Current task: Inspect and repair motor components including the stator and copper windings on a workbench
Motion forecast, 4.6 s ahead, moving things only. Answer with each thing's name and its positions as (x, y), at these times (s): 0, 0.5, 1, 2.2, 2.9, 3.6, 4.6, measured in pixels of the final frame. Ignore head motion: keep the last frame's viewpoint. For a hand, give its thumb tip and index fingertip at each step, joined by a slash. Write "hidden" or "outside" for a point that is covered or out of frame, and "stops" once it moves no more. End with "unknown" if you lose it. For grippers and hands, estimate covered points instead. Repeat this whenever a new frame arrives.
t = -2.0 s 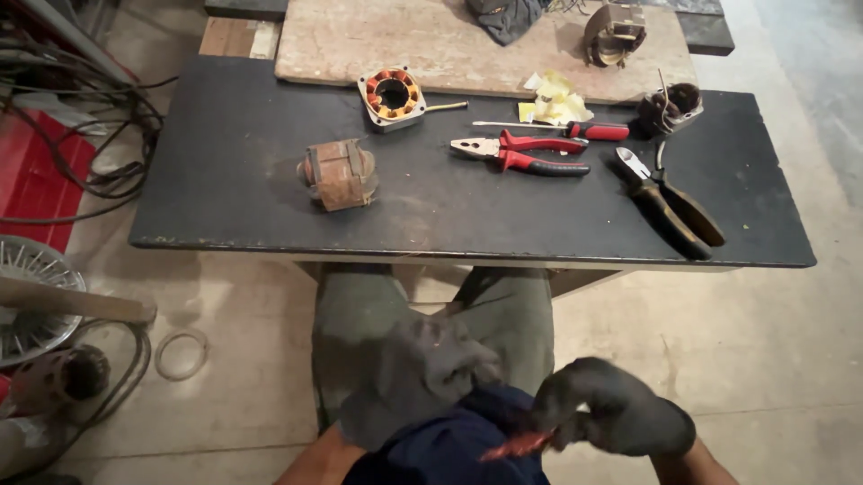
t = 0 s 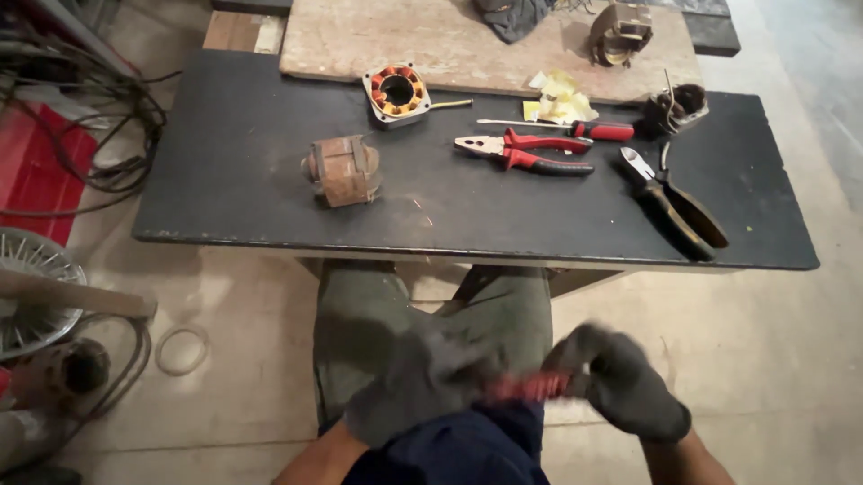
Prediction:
coiled copper wire bundle: (530, 388) (547, 416) (534, 409) hidden (514, 382) (500, 352) hidden
left hand: (484, 365)/(497, 373) (456, 344)/(487, 363) (476, 366)/(480, 373) (507, 376)/(463, 376) (495, 366)/(448, 386) (504, 380)/(478, 402) (515, 378)/(487, 382)
right hand: (567, 379)/(566, 378) (579, 394)/(581, 387) (561, 391)/(561, 385) (545, 385)/(530, 378) (556, 382)/(548, 378) (548, 360)/(513, 350) (553, 383)/(536, 382)

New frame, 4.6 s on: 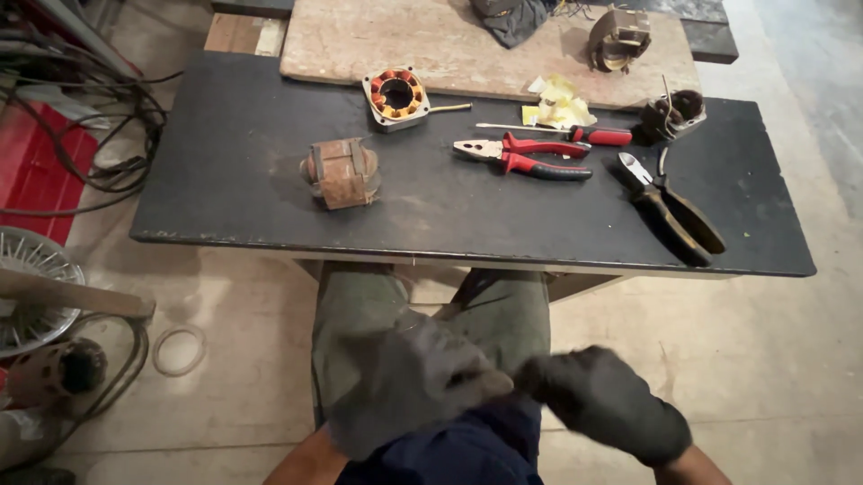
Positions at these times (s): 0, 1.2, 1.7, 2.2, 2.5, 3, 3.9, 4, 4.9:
coiled copper wire bundle: hidden (526, 378) (518, 325) (520, 395) (538, 284) (497, 393) (478, 244) (469, 239) (459, 219)
left hand: (510, 381)/(483, 385) (477, 387)/(499, 395) (514, 389)/(492, 375) (517, 353)/(487, 359) (494, 342)/(502, 325) (472, 281)/(462, 286) (456, 270)/(439, 269) (455, 268)/(454, 263) (460, 196)/(461, 188)
right hand: (549, 387)/(532, 386) (567, 366)/(568, 375) (552, 347)/(544, 337) (556, 382)/(549, 383) (572, 307)/(589, 308) (528, 370)/(526, 370) (506, 261)/(519, 261) (499, 252)/(518, 257) (490, 282)/(497, 257)

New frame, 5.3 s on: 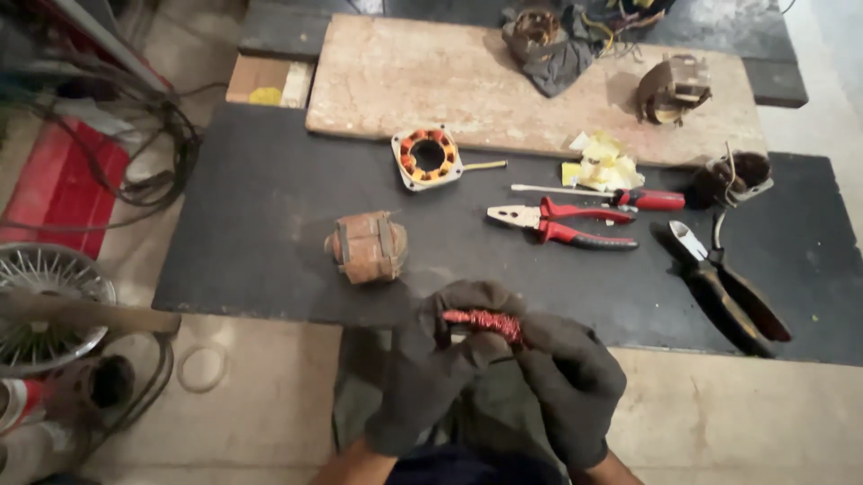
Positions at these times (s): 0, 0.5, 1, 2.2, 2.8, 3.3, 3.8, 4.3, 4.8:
coiled copper wire bundle: (487, 323) (472, 342) (479, 313) hidden (512, 337) (521, 330) (517, 324) (513, 318) (527, 334)
left hand: (505, 338)/(503, 306) (492, 362)/(485, 309) (487, 322)/(487, 290) (517, 354)/(515, 321) (503, 340)/(502, 324) (514, 339)/(526, 299) (498, 303)/(501, 268) (495, 341)/(462, 299) (470, 329)/(477, 315)
right hand: (521, 350)/(532, 336) (497, 346)/(507, 331) (485, 330)/(488, 308) (518, 337)/(501, 326) (518, 351)/(513, 317) (532, 335)/(509, 318) (524, 298)/(515, 318) (527, 341)/(511, 292) (543, 343)/(515, 316)

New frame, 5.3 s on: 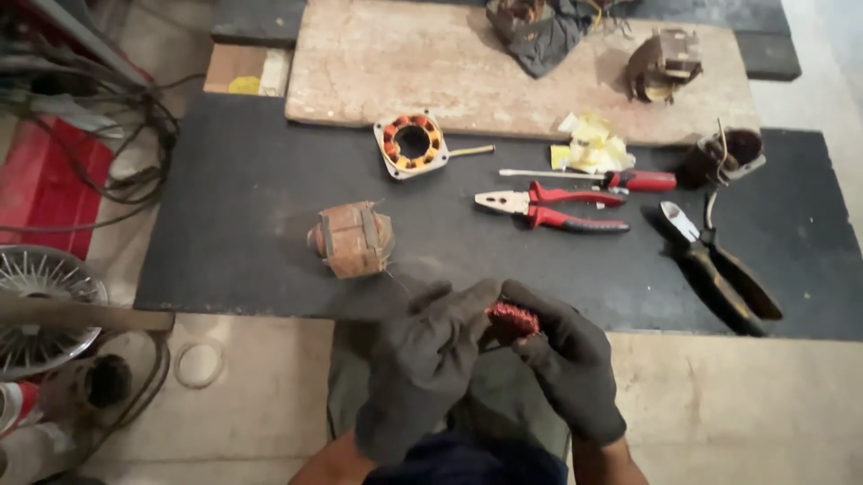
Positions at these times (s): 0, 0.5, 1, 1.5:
coiled copper wire bundle: (512, 318) (494, 311) (488, 315) (500, 333)
left hand: (480, 321)/(493, 288) (471, 320)/(474, 283) (461, 307)/(474, 279) (461, 326)/(472, 294)
right hand: (522, 338)/(518, 292) (499, 329)/(501, 282) (493, 331)/(480, 324) (522, 326)/(490, 321)

